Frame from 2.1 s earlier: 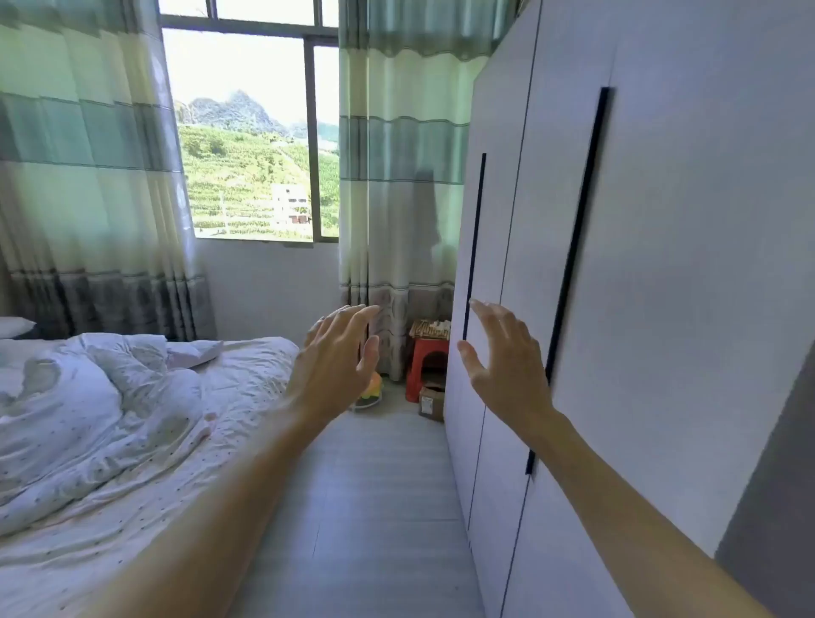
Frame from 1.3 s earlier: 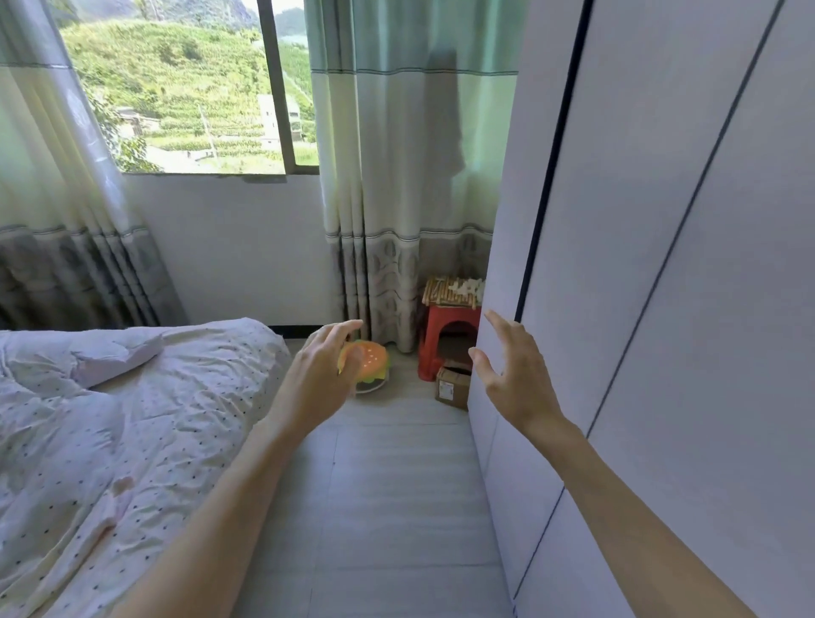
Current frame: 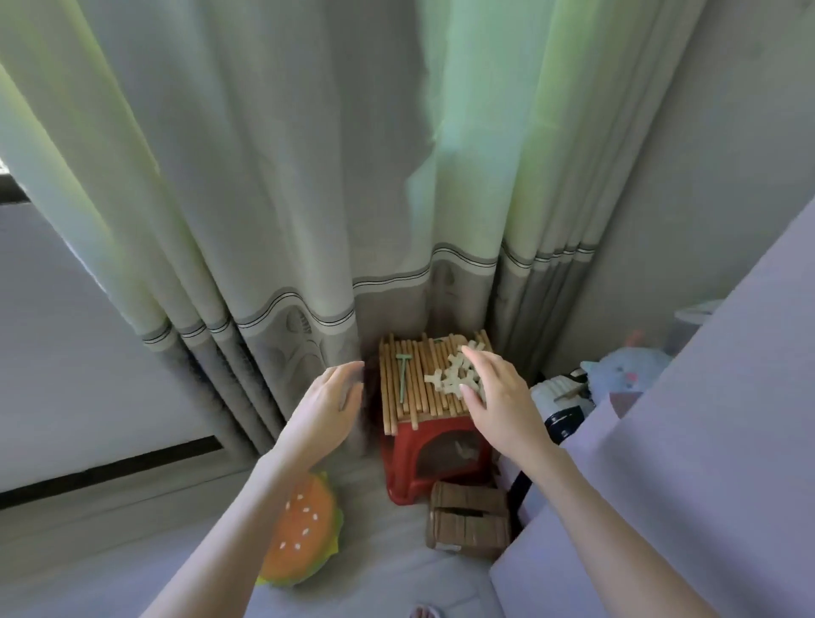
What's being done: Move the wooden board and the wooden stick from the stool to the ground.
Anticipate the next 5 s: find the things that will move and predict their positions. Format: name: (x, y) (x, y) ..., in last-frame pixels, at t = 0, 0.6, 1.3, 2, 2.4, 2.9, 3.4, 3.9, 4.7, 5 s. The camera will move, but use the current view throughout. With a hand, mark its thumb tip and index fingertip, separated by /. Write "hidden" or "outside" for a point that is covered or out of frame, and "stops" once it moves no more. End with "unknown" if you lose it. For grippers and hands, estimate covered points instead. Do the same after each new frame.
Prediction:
bundle of wooden sticks: (427, 378) (427, 378) (424, 380) (416, 384) (408, 391) (385, 436) (365, 550) outside outside outside
slatted wooden panel: hidden hidden (438, 381) (430, 387) (419, 396) (393, 450) (357, 578) outside outside outside
left hand: (356, 383)/(363, 362) (391, 355)/(402, 349) (380, 370)/(391, 377) (362, 377)/(374, 380) (350, 372)/(361, 378) (347, 383)/(359, 397) (366, 466)/(363, 486) (445, 617)/outside outside outside
right hand: (463, 382)/(465, 345) (460, 344)/(466, 330) (502, 359)/(489, 378) (500, 367)/(481, 386) (502, 394)/(477, 404) (477, 521)/(447, 506) outside outside outside outside

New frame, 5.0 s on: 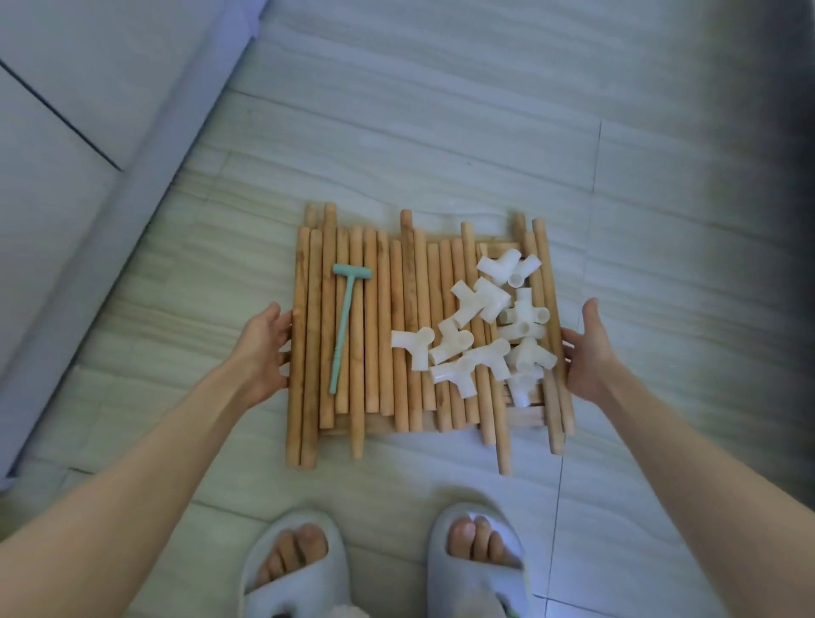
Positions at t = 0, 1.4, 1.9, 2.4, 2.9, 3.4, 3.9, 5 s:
bundle of wooden sticks: (395, 325) (420, 288) stops
slatted wooden panel: (427, 331) (449, 303) stops
white plastic connectors: (432, 344) (432, 344) (484, 321) (433, 314) (223, 330) (223, 288) stops
white plastic connectors: (471, 367) (471, 367) (509, 338) (491, 330) (285, 289) (263, 211) stops
white plastic connectors: hidden (478, 271) (478, 271) (478, 271) (478, 271) (478, 271) (478, 271) (461, 284)
white plastic connectors: (528, 363) (528, 363) (528, 363) (528, 363) (528, 363) (528, 363) hidden (524, 285)
left hand: (277, 305)/(311, 311) (384, 345)/(361, 283) (475, 336)/(489, 297) (447, 313)/(451, 296) (212, 314)/(221, 311) (259, 284)/(257, 261) (450, 355)/(465, 259) (467, 284)/(463, 271)
right hand: (584, 296)/(536, 331) (483, 360)/(539, 287) (481, 367)/(501, 313) (501, 336)/(505, 309) (258, 288)/(285, 266) (365, 261)/(363, 257) (475, 300)/(497, 255) (505, 276)/(500, 275)

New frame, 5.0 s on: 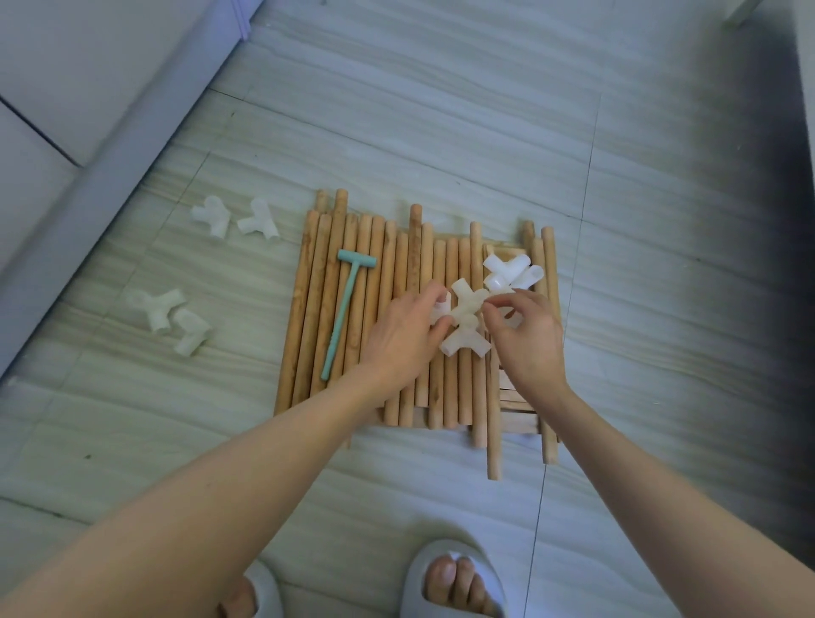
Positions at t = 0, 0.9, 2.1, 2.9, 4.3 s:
white plastic connectors: (442, 308) (139, 264) (139, 264) (139, 264) hidden
white plastic connectors: (507, 313) (229, 231) (229, 231) (229, 231) hidden
white plastic connectors: hidden (446, 303) (476, 297) (494, 259) (101, 280)
white plastic connectors: (513, 273) (513, 273) (513, 273) (517, 288) (215, 210)
left hand: (447, 310)/(444, 296) (158, 295)/(160, 286) (469, 302)/(480, 282) (483, 268)/(478, 253) (140, 301)/(89, 291)
right hand: (487, 304)/(482, 302) (240, 260)/(247, 266) (516, 350)/(519, 339) (523, 276)/(531, 266) (291, 257)/(296, 273)

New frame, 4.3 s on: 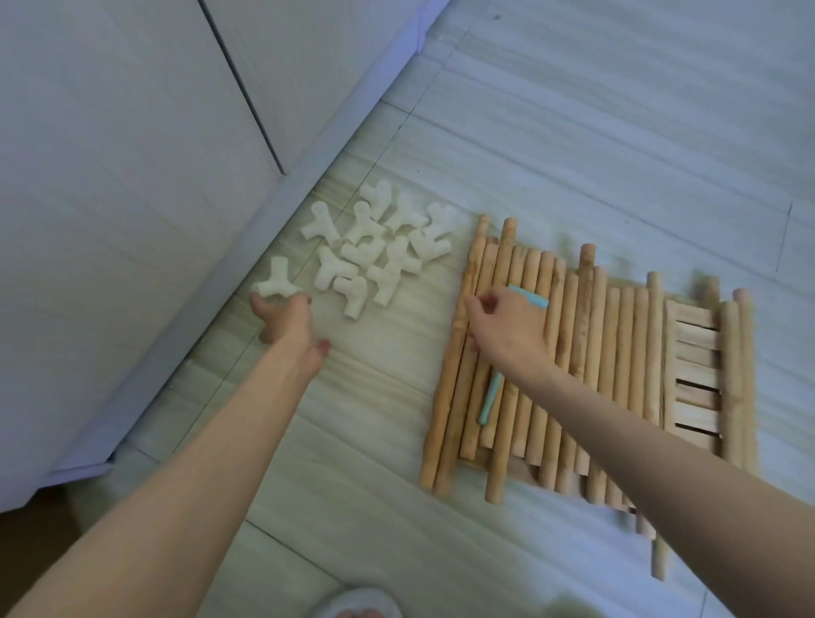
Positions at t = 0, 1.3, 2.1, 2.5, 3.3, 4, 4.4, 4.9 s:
bundle of wooden sticks: (560, 357) (560, 357) (560, 357) (560, 357) (568, 379) (560, 379) (548, 340) (289, 330)
small green mallet: (507, 350) (348, 343) (365, 269) stops
white plastic connectors: (278, 282) (331, 215) (331, 215) (331, 215) (331, 215) (331, 215) (331, 215) hidden
left hand: (305, 306)/(260, 288) (339, 329)/(337, 332) (378, 295)/(374, 271) (533, 379)/(493, 322) (534, 331)/(495, 308) (603, 352)/(582, 349) (573, 351)/(567, 321) (309, 407)/(292, 326)
right hand: (468, 290)/(467, 306) (392, 353)/(384, 343) (548, 364)/(538, 322) (618, 421)/(645, 384) (648, 367)/(645, 380) (598, 337)/(575, 350) (591, 330)/(552, 329) (302, 372)/(291, 356)

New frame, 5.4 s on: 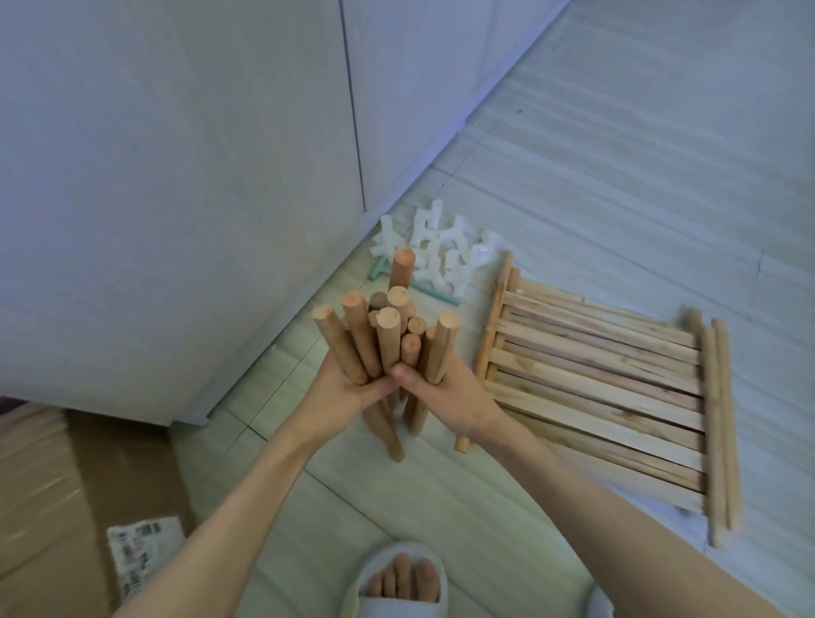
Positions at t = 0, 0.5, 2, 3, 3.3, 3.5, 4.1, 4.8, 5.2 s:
bundle of wooden sticks: (388, 350) (395, 349) (392, 355) (370, 360) (374, 334) (373, 350) (347, 346) (375, 401) (394, 427)
left hand: (402, 375)/(397, 327) (409, 374)/(406, 335) (386, 353)/(371, 319) (364, 303)/(361, 265) (386, 238)/(390, 210) (407, 245)/(410, 233) (399, 221)/(403, 220) (418, 275)/(416, 278) (448, 324)/(449, 325)
right hand: (388, 363)/(388, 343) (398, 366)/(400, 357) (401, 352)/(386, 343) (363, 370)/(357, 345) (379, 305)/(373, 294) (398, 300)/(372, 307) (407, 339)/(390, 344) (420, 350)/(400, 370) (437, 374)/(426, 381)

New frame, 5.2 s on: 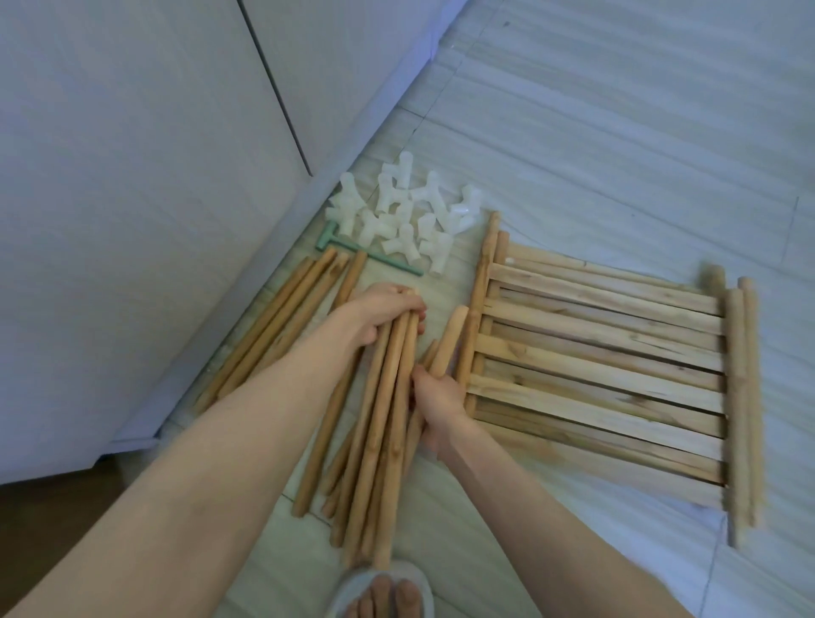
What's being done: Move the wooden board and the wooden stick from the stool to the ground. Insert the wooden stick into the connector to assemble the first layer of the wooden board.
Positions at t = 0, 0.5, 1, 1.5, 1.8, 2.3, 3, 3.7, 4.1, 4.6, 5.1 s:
bundle of wooden sticks: (372, 427) (350, 409) (339, 384) (335, 364) (328, 356) (327, 353) (309, 335) stops
slatted wooden panel: (601, 370) (601, 370) (601, 370) (601, 370) (601, 370) (601, 370) (615, 376) (666, 252) (690, 280) (669, 452) (631, 383)
stack of two slatted wooden panels: (609, 357) (609, 357) (609, 357) (609, 357) (609, 357) (609, 357) (625, 361) (688, 243) (732, 261) stops
left hand: (423, 309)/(424, 312) (397, 301)/(380, 279) (383, 406)/(373, 357) (372, 432)/(369, 387) (361, 412)/(364, 366) (365, 423)/(369, 389) (508, 425)/(465, 362) (539, 264)/(536, 235) (517, 287)/(516, 257) (462, 414)/(466, 402) (482, 381)/(495, 381)
right hand: (414, 368)/(404, 375) (413, 378)/(405, 378) (423, 376)/(414, 366) (408, 384)/(417, 367) (388, 384)/(393, 363) (398, 374)/(398, 359) (597, 474)/(590, 399) (646, 333)/(663, 267) (672, 384)/(679, 301) (658, 518)/(624, 431) (669, 432)/(685, 325)

